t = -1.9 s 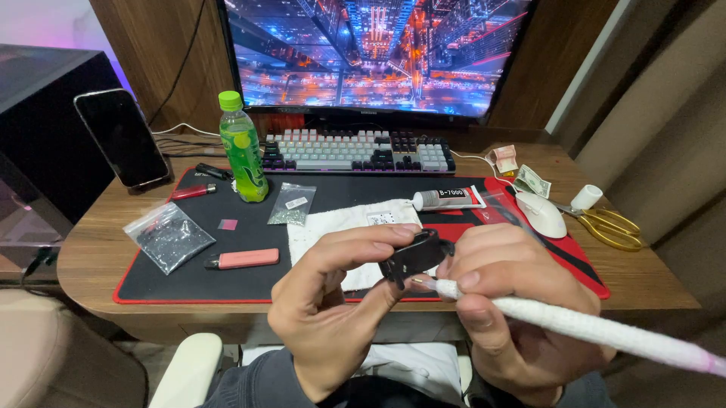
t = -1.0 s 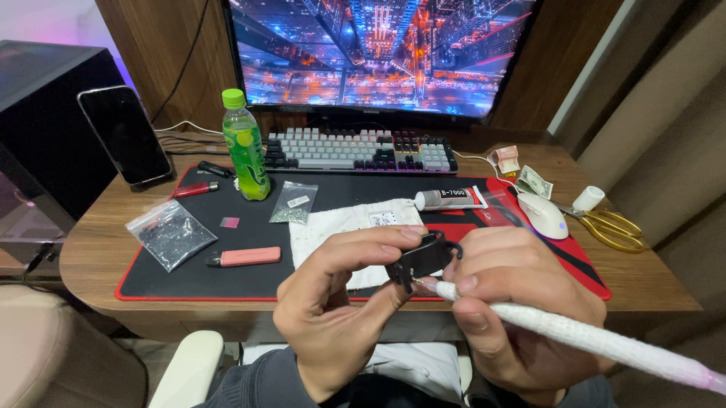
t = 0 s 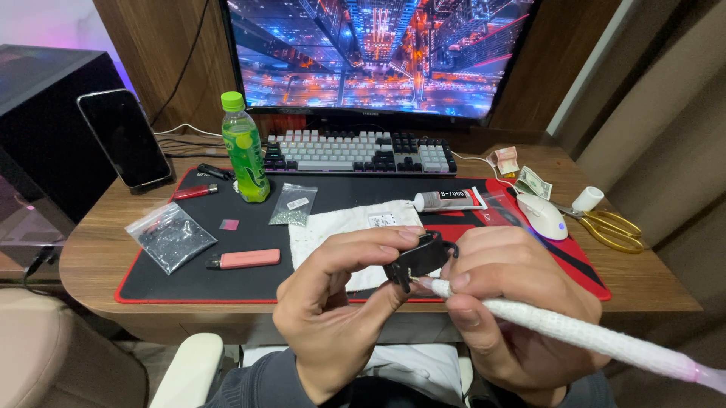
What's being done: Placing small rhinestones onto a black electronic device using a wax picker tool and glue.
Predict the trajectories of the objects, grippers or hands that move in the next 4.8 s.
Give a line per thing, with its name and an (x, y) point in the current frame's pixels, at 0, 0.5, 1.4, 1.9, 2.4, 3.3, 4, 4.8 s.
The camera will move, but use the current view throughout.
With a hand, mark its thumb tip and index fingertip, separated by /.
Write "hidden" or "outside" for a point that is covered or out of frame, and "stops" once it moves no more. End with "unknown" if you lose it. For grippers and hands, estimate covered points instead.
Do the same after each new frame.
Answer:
black curved plastic device: (419, 260) (415, 256) (417, 251) (398, 235) (398, 236) (400, 235) (403, 238) (407, 241)
white wax picker pen with pink ends: (579, 332) (588, 267) (475, 167) (416, 204) (416, 204) (408, 207) stops
left hand: (412, 272)/(390, 259) (414, 269)/(387, 247) (417, 261)/(399, 234) (400, 247)/(377, 220) (403, 250)/(378, 219) (407, 250)/(378, 219) (411, 254)/(382, 223) (412, 255)/(384, 224)
right hand: (460, 298)/(456, 286) (509, 266)/(498, 263) (447, 164)/(445, 167) (399, 208)/(399, 213) (403, 214)/(400, 212) (398, 220)/(392, 219) (396, 225)/(394, 223) (396, 225)/(393, 227)

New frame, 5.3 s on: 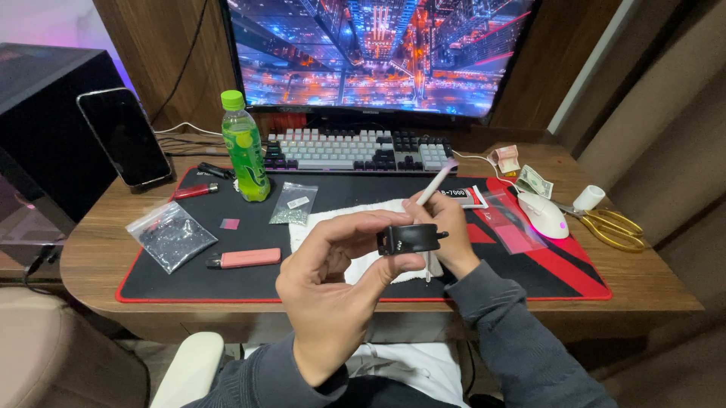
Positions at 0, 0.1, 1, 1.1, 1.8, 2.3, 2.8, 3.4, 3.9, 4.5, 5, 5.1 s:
black curved plastic device: (410, 239) (408, 238) (419, 251) stops
white wax picker pen with pink ends: (428, 193) (449, 178) (582, 279) (584, 282) (582, 279) (581, 276) (580, 276) (579, 272) stops
left hand: (417, 254)/(387, 223) (413, 251)/(388, 224) (411, 261)/(400, 240) stops
right hand: (407, 203)/(407, 206) (423, 186)/(423, 189) (477, 258)/(478, 257) (475, 262)/(476, 258) (471, 259)/(472, 256) (469, 257)/(471, 257) (469, 258)/(471, 258) (468, 254)/(474, 255) (468, 254)/(469, 256) (463, 254)/(465, 255) stops

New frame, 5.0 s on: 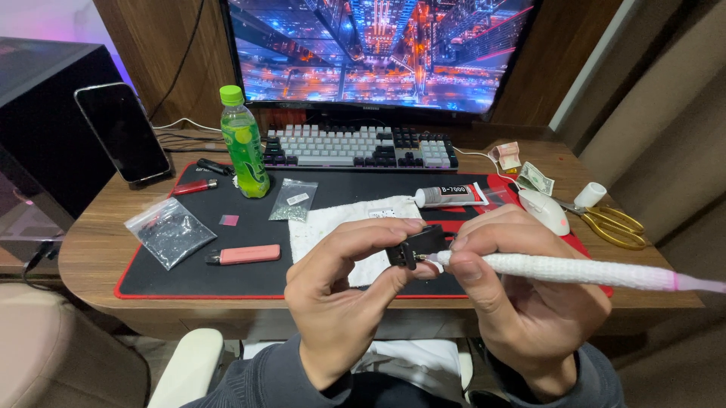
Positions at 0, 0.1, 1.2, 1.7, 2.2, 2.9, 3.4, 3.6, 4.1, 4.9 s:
black curved plastic device: (417, 246) (418, 246) (417, 245) (415, 244) (399, 229) stops
white wax picker pen with pink ends: (576, 270) (576, 270) (579, 254) (551, 155) (417, 199) (416, 199) (410, 199) (406, 201) (407, 202) (407, 194)
left hand: (414, 258)/(398, 241) (413, 258)/(398, 240) (413, 258)/(398, 240) (417, 255)/(402, 232) (407, 241)/(377, 212) (409, 242)/(387, 217) stops
right hand: (462, 253)/(462, 256) (461, 252)/(463, 255) (473, 243)/(476, 244) (514, 149)/(507, 158) (402, 203)/(402, 205) (401, 218)/(401, 210) (399, 217)/(395, 213) (396, 216)/(392, 216) (397, 217)/(393, 215) (391, 197)/(396, 203)

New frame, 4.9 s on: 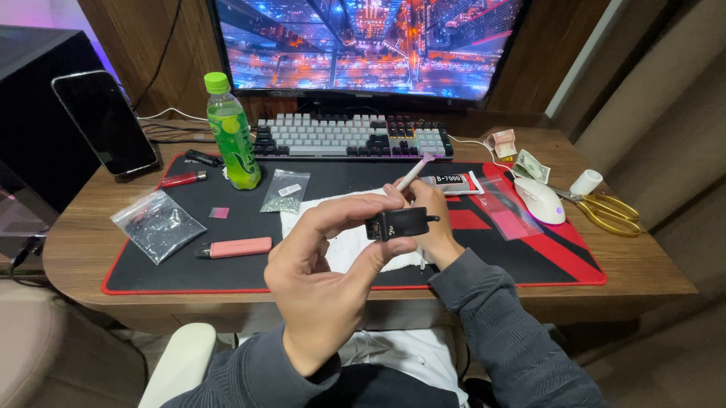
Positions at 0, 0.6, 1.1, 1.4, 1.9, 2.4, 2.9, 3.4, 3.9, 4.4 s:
white wax picker pen with pink ends: (403, 184) (395, 187) (395, 188) (403, 184) (417, 176) (413, 178) (413, 177) (413, 179) (412, 178) (406, 184)
right hand: (386, 187)/(391, 194) (380, 194)/(382, 196) (379, 194)/(384, 197) (385, 189)/(388, 194) (398, 178)/(397, 184) (395, 181)/(395, 187) (396, 180)/(396, 183) (396, 181)/(396, 186) (396, 179)/(394, 187) (392, 187)/(393, 190)

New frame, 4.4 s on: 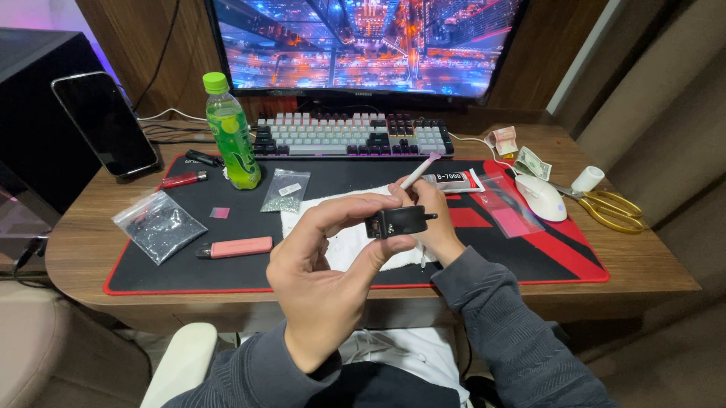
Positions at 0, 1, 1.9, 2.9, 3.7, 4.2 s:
white wax picker pen with pink ends: (406, 182) (403, 184) (405, 183) (555, 168) (568, 223) (565, 223)
left hand: (405, 233)/(379, 206) (406, 235)/(381, 209) (408, 234)/(384, 210) (398, 240)/(394, 219) (405, 239)/(391, 224) (401, 240)/(389, 228)
right hand: (392, 185)/(393, 189) (389, 187)/(390, 194) (390, 188)/(391, 194) (506, 183)/(479, 202) (465, 222)/(457, 231) (459, 225)/(456, 229)

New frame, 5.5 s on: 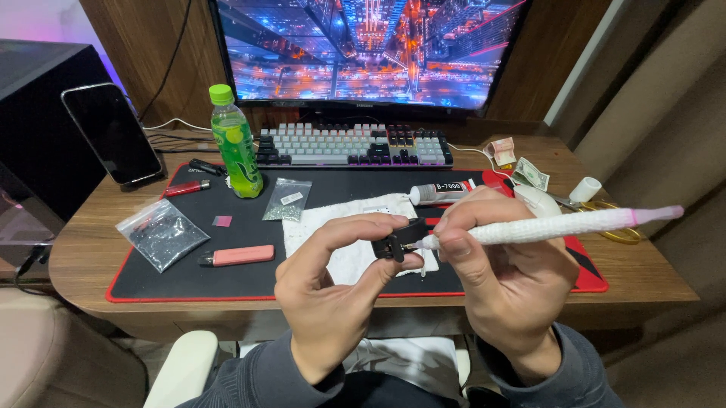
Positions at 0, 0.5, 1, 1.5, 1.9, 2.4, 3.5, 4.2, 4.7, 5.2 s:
white wax picker pen with pink ends: (544, 228) (541, 227) (540, 224) (553, 204) (551, 212) (551, 231) (552, 238) (550, 237) stops
right hand: (452, 230)/(449, 233) (447, 230)/(445, 233) (447, 229)/(444, 233) (488, 217)/(468, 225) (487, 226)/(468, 228) (462, 227)/(456, 231) (448, 233)/(450, 240) (448, 233)/(447, 236) (451, 231)/(450, 238) (445, 232)/(446, 238)

